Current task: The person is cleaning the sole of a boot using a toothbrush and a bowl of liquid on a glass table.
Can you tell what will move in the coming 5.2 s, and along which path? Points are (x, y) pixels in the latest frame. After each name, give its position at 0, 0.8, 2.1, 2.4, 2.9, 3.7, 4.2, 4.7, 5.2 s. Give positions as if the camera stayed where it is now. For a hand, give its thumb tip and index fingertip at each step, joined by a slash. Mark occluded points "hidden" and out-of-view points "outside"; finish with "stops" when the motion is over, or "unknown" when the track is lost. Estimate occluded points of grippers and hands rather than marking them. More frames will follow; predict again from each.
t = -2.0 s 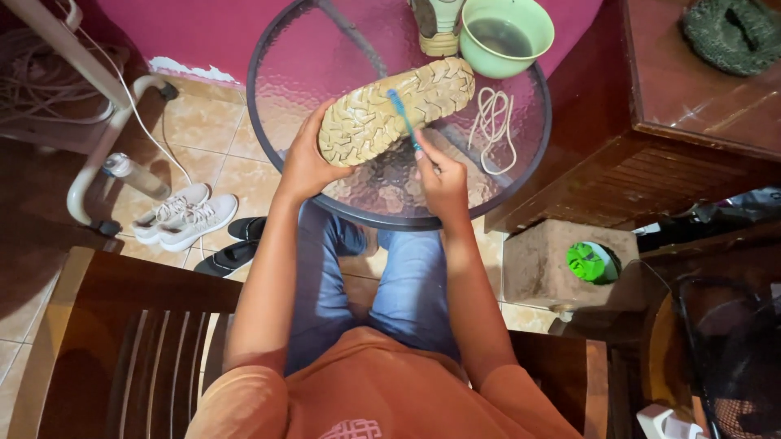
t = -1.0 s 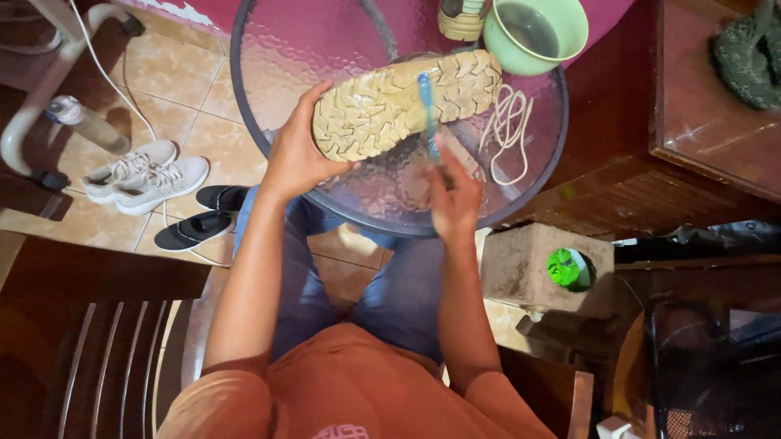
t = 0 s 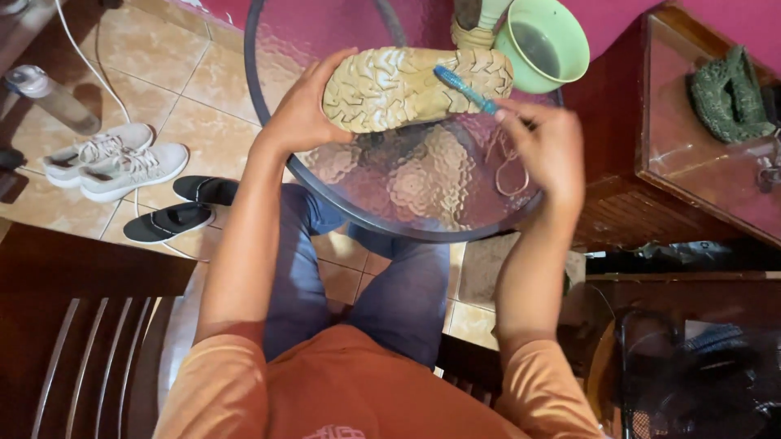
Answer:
tan boot with treaded sole: (416, 88) (468, 165) (465, 137) (466, 133) (465, 128) (462, 133) stops
blue toothbrush: (480, 99) (520, 176) (523, 147) (524, 144) (510, 140) (503, 156) (512, 137) (507, 132) (490, 122)
left hand: (350, 138)/(356, 50) (400, 202)/(420, 120) (397, 184)/(399, 106) (397, 182)/(400, 106) (399, 178)/(399, 104) (392, 182)/(397, 103) stops
right hand: (496, 114)/(495, 100) (536, 186)/(538, 187) (539, 157)/(545, 153) (539, 156)/(542, 156) (522, 153)/(524, 154) (519, 167)/(519, 164) (534, 134)/(543, 124) (525, 126)/(551, 122) (506, 119)/(529, 113)

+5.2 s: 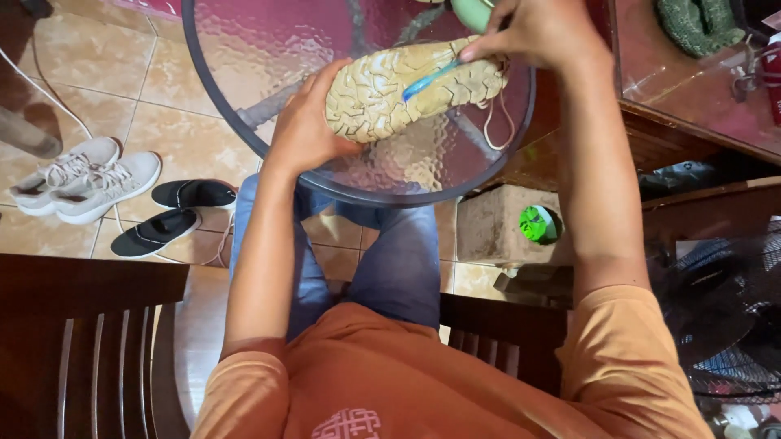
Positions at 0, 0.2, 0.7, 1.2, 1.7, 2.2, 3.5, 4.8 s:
tan boot with treaded sole: (416, 85) (416, 88) (415, 89) (396, 65) (397, 63) (397, 62) (390, 52) (389, 49)
blue toothbrush: (448, 67) (437, 81) (436, 84) (445, 90) (417, 115) (408, 100) (388, 96) (411, 105)
left hand: (355, 150)/(348, 63) (355, 151)/(350, 64) (355, 151)/(350, 64) (353, 136)/(322, 54) (348, 135)/(318, 53) (356, 137)/(321, 50) (351, 129)/(312, 51) (359, 128)/(314, 48)
right hand: (463, 61)/(486, 51) (452, 76)/(476, 64) (452, 74)/(484, 62) (459, 105)/(458, 120) (432, 139)/(422, 157) (419, 120)/(414, 133) (405, 121)/(401, 119) (420, 130)/(416, 140)

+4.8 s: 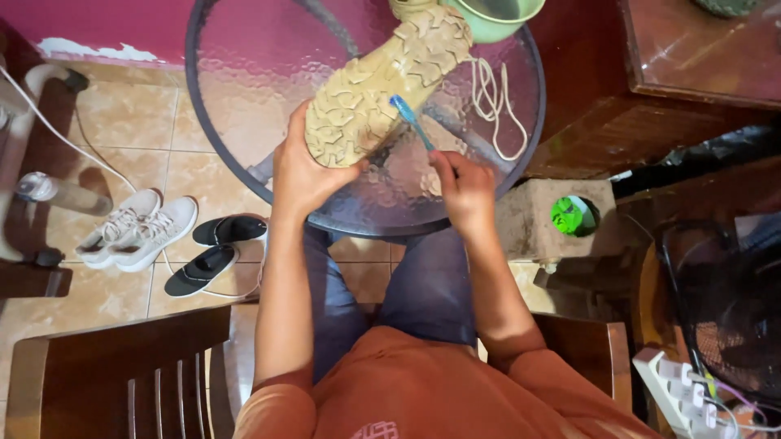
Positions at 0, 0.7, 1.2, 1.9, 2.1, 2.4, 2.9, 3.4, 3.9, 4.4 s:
blue toothbrush: (419, 130) (407, 121) (420, 130) (421, 97) (424, 115) (417, 121) (445, 90) (444, 81) (456, 77) (458, 88)
right hand: (431, 154)/(429, 163) (422, 142)/(426, 164) (434, 154)/(431, 164) (430, 126)/(432, 142) (440, 141)/(438, 151) (426, 148)/(426, 153) (460, 108)/(464, 119) (459, 84)/(490, 115) (471, 82)/(500, 113) (472, 95)/(483, 103)

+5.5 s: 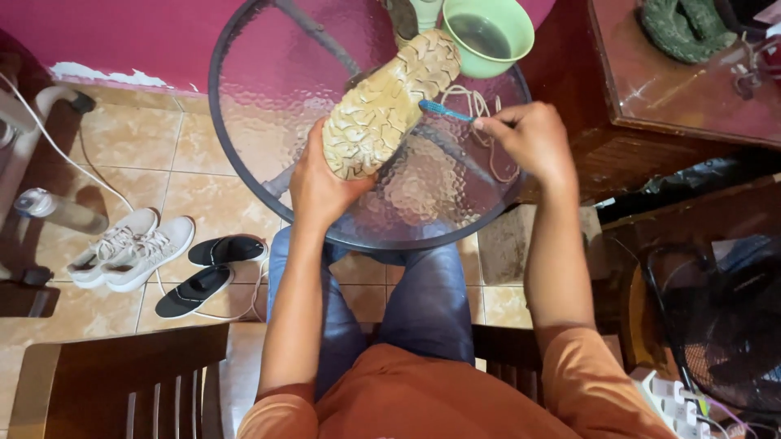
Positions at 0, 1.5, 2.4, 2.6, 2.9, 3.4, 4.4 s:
tan boot with treaded sole: (390, 104) (384, 99) (375, 100) (375, 100) (372, 99) (367, 88) (369, 94)
blue toothbrush: (459, 116) (407, 127) (391, 155) (404, 136) (392, 134) (387, 123) (413, 105)
left hand: (375, 178)/(327, 118) (372, 172)/(316, 115) (348, 171)/(310, 118) (347, 167)/(303, 116) (336, 154)/(304, 117) (328, 144)/(299, 116) (347, 166)/(302, 104)
right hand: (473, 124)/(482, 132) (417, 147)/(420, 161) (412, 172)/(408, 183) (421, 161)/(414, 170) (408, 165)/(399, 175) (401, 151)/(397, 164) (428, 135)/(425, 153)

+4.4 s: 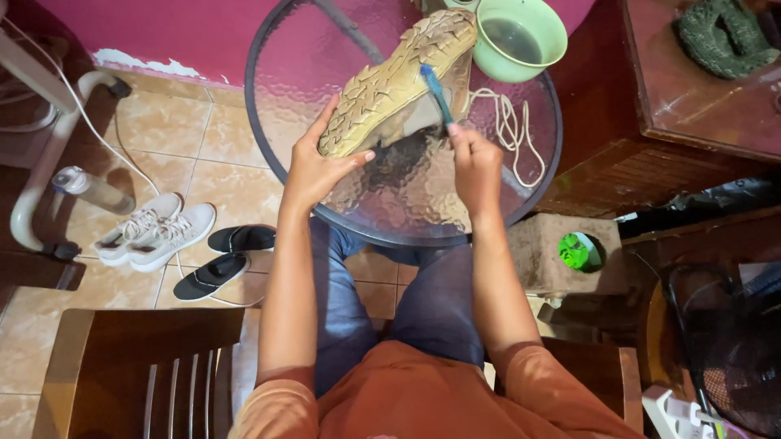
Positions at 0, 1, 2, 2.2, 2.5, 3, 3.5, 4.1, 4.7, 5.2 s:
tan boot with treaded sole: (400, 88) (407, 99) (412, 102) (401, 101) (398, 108) (389, 98) (401, 109) (398, 110) (403, 116) (408, 123)
blue toothbrush: (442, 102) (461, 127) (477, 108) (489, 111) (539, 90) (561, 31) (564, 67) (532, 69) (471, 119) (467, 109)
left hand: (374, 158)/(335, 94) (379, 161)/(317, 92) (380, 168)/(334, 107) (363, 166)/(322, 100) (361, 169)/(326, 103) (365, 161)/(310, 104) (371, 165)/(322, 99) (366, 167)/(318, 104) (370, 179)/(322, 110) (365, 180)/(331, 110)
right hand: (454, 132)/(450, 151) (471, 153)/(463, 164) (474, 132)/(466, 146) (495, 132)/(479, 146) (534, 129)/(536, 114) (577, 37)/(570, 33) (580, 72)/(573, 72) (544, 100)/(540, 84) (479, 158)/(478, 141) (471, 143)/(468, 124)

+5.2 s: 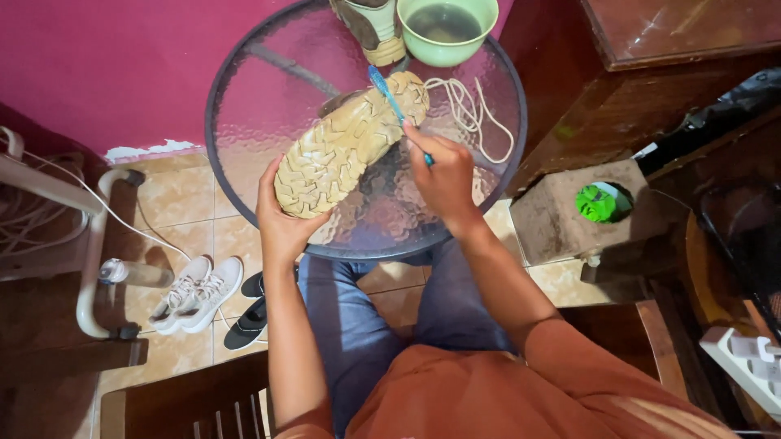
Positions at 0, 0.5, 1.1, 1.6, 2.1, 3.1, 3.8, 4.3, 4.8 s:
tan boot with treaded sole: (351, 143) (350, 142) (350, 140) (348, 142) (348, 139) (352, 138) (344, 132) (348, 134) (341, 130)
blue toothbrush: (398, 113) (398, 120) (414, 148) (413, 143) (409, 140) (395, 125) (413, 143) (410, 142) (422, 131)
right hand: (414, 143)/(403, 127) (414, 154)/(403, 135) (429, 181)/(422, 167) (426, 178)/(421, 164) (422, 171)/(417, 159) (409, 153)/(403, 140) (424, 175)/(421, 164) (422, 170)/(419, 158) (443, 151)/(433, 143)

